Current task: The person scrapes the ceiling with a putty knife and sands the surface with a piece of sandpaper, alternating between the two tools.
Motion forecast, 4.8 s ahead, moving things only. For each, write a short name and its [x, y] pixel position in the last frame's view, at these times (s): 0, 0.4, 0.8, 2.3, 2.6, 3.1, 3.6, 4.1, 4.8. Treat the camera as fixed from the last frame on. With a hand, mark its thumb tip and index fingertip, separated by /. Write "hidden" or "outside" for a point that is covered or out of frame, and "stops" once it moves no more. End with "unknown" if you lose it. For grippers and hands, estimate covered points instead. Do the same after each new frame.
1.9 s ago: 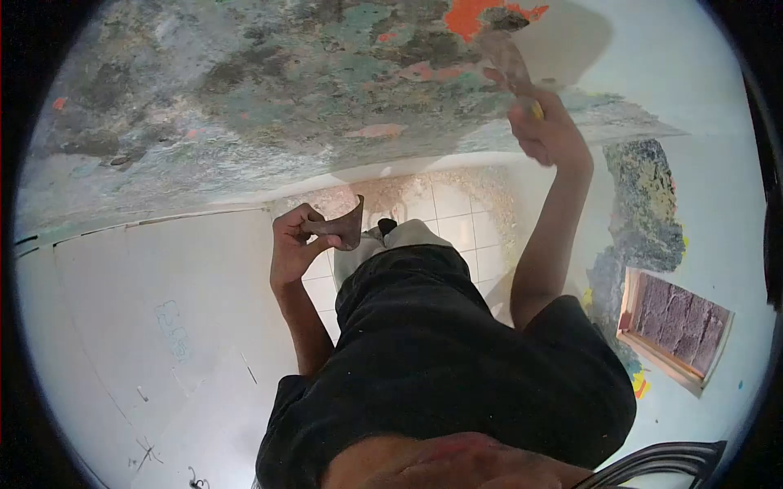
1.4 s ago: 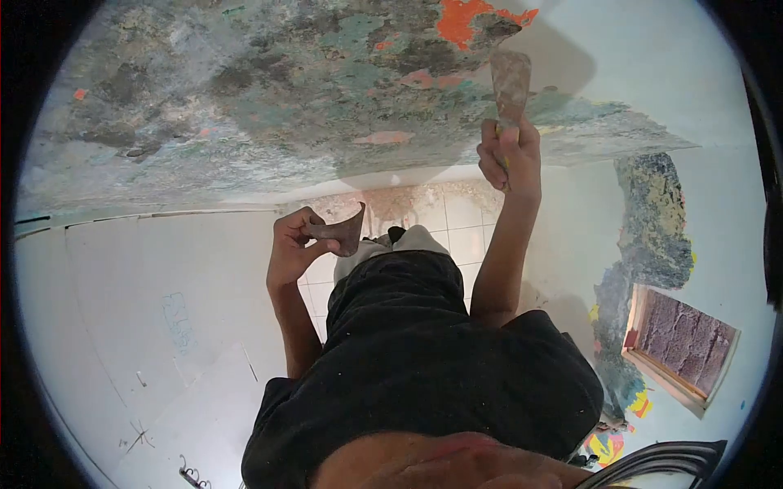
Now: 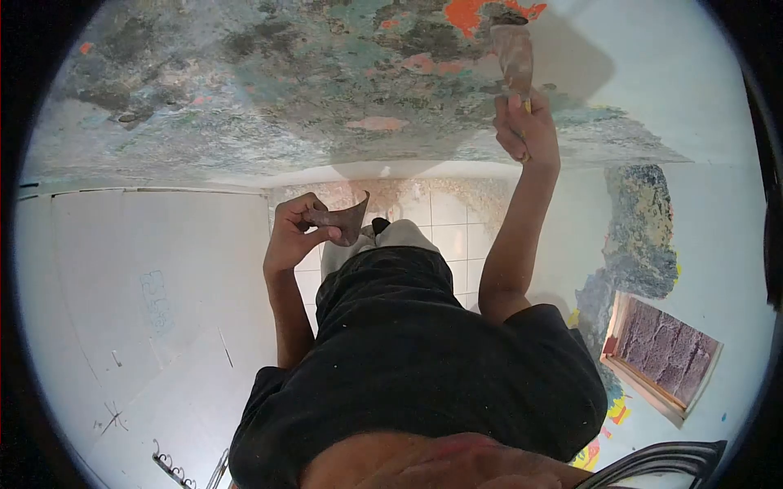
yellow-handled putty knife: [519, 83] [520, 77] [514, 74] [475, 93] [475, 95] [476, 93] [480, 93] [478, 104] [483, 93]
blue-handled metal scraper: [334, 220] [338, 208] [343, 106] [340, 149] [340, 149] [347, 144] [358, 147] [365, 160] [367, 161]
left hand: [340, 232]/[326, 222] [343, 221]/[330, 210] [336, 131]/[325, 122] [336, 168]/[342, 151] [334, 167]/[342, 148] [338, 161]/[347, 144] [350, 160]/[359, 143] [356, 178]/[366, 161] [356, 179]/[368, 162]
right hand: [512, 94]/[501, 89] [512, 91]/[499, 84] [503, 84]/[492, 79] [469, 104]/[457, 107] [473, 102]/[459, 105] [474, 101]/[460, 90] [481, 100]/[467, 104] [472, 111]/[464, 117] [474, 101]/[468, 106]

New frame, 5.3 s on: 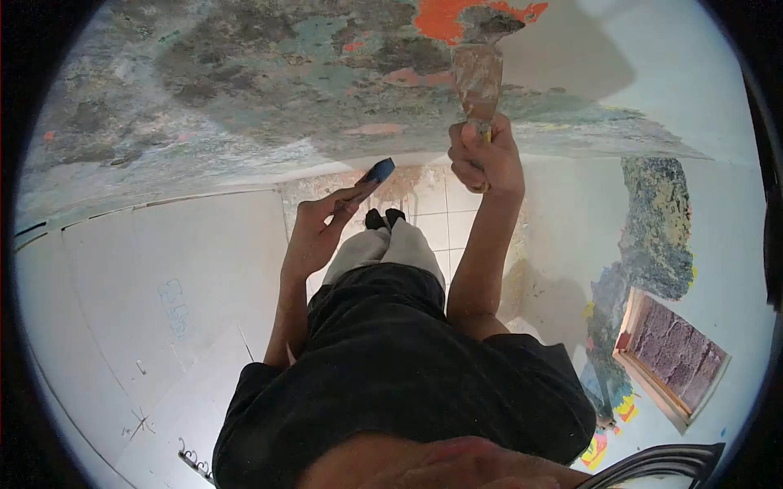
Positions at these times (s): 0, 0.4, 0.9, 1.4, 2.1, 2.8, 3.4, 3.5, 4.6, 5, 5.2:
blue-handled metal scraper: [365, 186] [369, 182] [363, 183] [361, 182] [355, 182] [355, 187] [357, 194] [355, 196] [345, 197] [352, 197] [356, 200]
left hand: [352, 200]/[363, 182] [357, 199]/[369, 184] [352, 198]/[361, 182] [351, 199]/[363, 179] [341, 196]/[354, 178] [343, 205]/[357, 186] [345, 212]/[359, 195] [343, 209]/[357, 192] [335, 212]/[349, 196] [338, 214]/[353, 198] [343, 212]/[358, 195]
right hand: [469, 117]/[462, 117] [472, 124]/[458, 114] [469, 117]/[459, 114] [473, 120]/[465, 115] [468, 116]/[461, 110] [466, 121]/[468, 130] [465, 125]/[462, 124] [464, 120]/[460, 116] [462, 119]/[469, 132] [462, 117]/[471, 119] [461, 116]/[474, 125]

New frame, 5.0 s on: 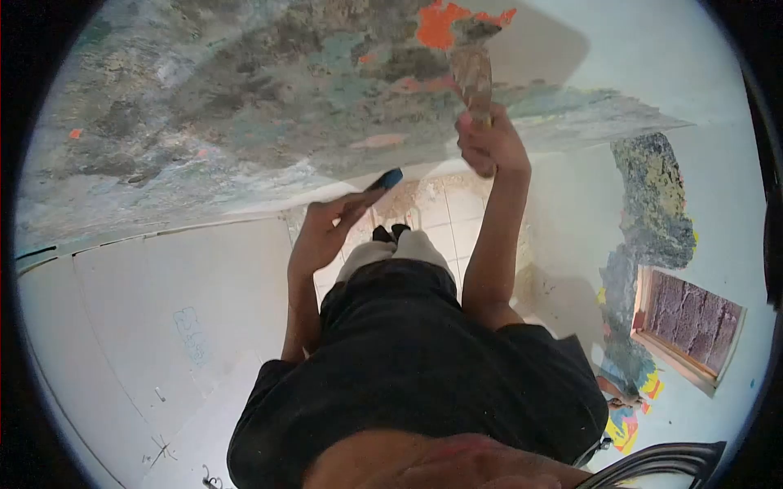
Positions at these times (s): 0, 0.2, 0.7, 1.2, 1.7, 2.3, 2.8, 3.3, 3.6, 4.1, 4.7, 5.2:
yellow-handled putty knife: [478, 104] [478, 104] [480, 109] [471, 99] [476, 102] [472, 97] [441, 109] [441, 111] [443, 104] [447, 103] stops
blue-handled metal scraper: [371, 193] [375, 195] [371, 194] [373, 193] [357, 184] [361, 183] [338, 185] [343, 188] [345, 188] [349, 192] [345, 200] [343, 197]
left hand: [360, 210]/[372, 195] [365, 206]/[377, 191] [359, 209]/[372, 192] [363, 208]/[376, 191] [348, 199]/[358, 183] [348, 200]/[359, 184] [330, 198]/[339, 183] [334, 202]/[343, 188] [338, 202]/[346, 186] [341, 207]/[349, 190] [337, 214]/[346, 198] [334, 213]/[342, 197]
right hand: [461, 112]/[468, 114] [460, 112]/[471, 118] [461, 118]/[454, 108] [452, 113]/[443, 96] [459, 115]/[461, 117] [456, 111]/[446, 101] [427, 115]/[415, 89] [426, 116]/[413, 86] [423, 110]/[410, 82] [430, 116]/[412, 87] [426, 109]/[411, 82] [428, 108]/[415, 81]

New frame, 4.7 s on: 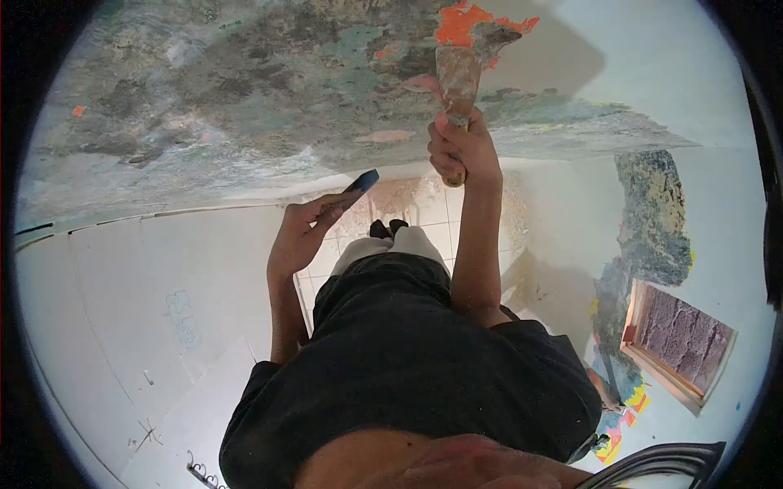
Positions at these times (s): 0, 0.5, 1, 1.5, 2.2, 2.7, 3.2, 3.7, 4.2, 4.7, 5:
yellow-handled putty knife: [458, 106] [461, 103] [456, 109] [457, 108] [451, 110] [448, 111] [453, 107] [482, 135] [450, 106] [445, 108] [452, 101]
blue-handled metal scraper: [349, 194] [346, 192] [347, 192] [348, 193] [352, 193] [342, 193] [343, 192] [333, 186] [333, 189] [334, 189] [340, 191]
left hand: [339, 209]/[349, 193] [337, 207]/[345, 191] [337, 203]/[348, 189] [337, 202]/[348, 189] [341, 203]/[354, 191] [333, 206]/[342, 192] [334, 202]/[343, 188] [326, 202]/[333, 189] [322, 206]/[331, 190] [326, 203]/[335, 189] [328, 202]/[338, 188]
right hand: [438, 109]/[425, 81] [440, 109]/[429, 81] [437, 113]/[425, 88] [436, 111]/[425, 90] [429, 116]/[420, 87] [427, 117]/[416, 90] [434, 110]/[421, 82] [483, 143]/[482, 107] [433, 111]/[460, 80] [433, 107]/[458, 77] [445, 98]/[468, 70]

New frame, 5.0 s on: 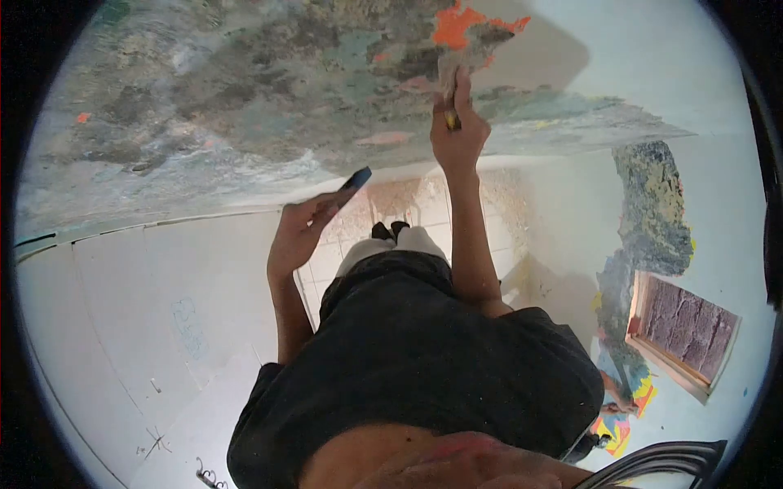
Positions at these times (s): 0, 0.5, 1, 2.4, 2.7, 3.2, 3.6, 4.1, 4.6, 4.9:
yellow-handled putty knife: [450, 100] [474, 117] [449, 111] [460, 107] [458, 101] [456, 103] [452, 104] [440, 111] [427, 112] [433, 103]
right hand: [443, 98]/[464, 70] [463, 136]/[452, 115] [440, 120]/[430, 105] [456, 115]/[443, 98] [451, 111]/[438, 95] [449, 115]/[437, 100] [449, 116]/[437, 103] [436, 117]/[428, 104] [420, 120]/[413, 100] [433, 111]/[418, 88]

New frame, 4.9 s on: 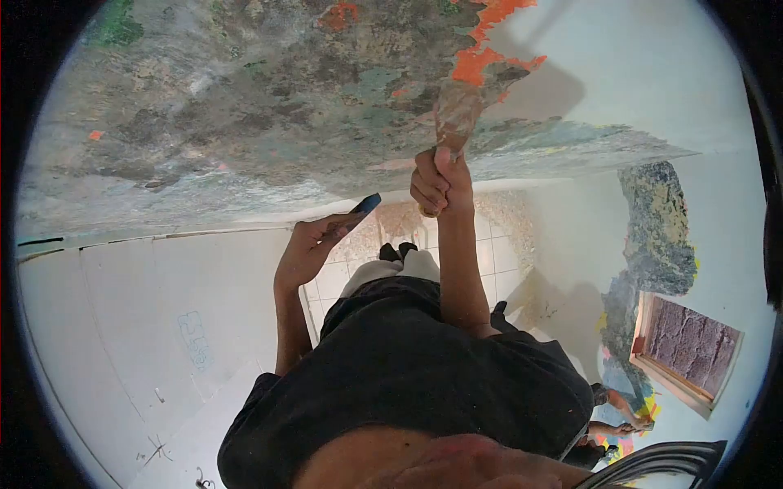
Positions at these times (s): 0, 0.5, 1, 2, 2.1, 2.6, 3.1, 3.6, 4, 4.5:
yellow-handled putty knife: [449, 141] [452, 138] [458, 136] [463, 127] [463, 124] [477, 112] [473, 117] [496, 134] [518, 120] [530, 123]
right hand: [449, 149]/[434, 125] [457, 143]/[436, 130] [455, 143]/[433, 107] [461, 137]/[434, 91] [460, 135]/[434, 89] [478, 121]/[452, 75] [478, 125]/[449, 79] [499, 145]/[469, 103] [516, 132]/[497, 112] [525, 135]/[509, 131]

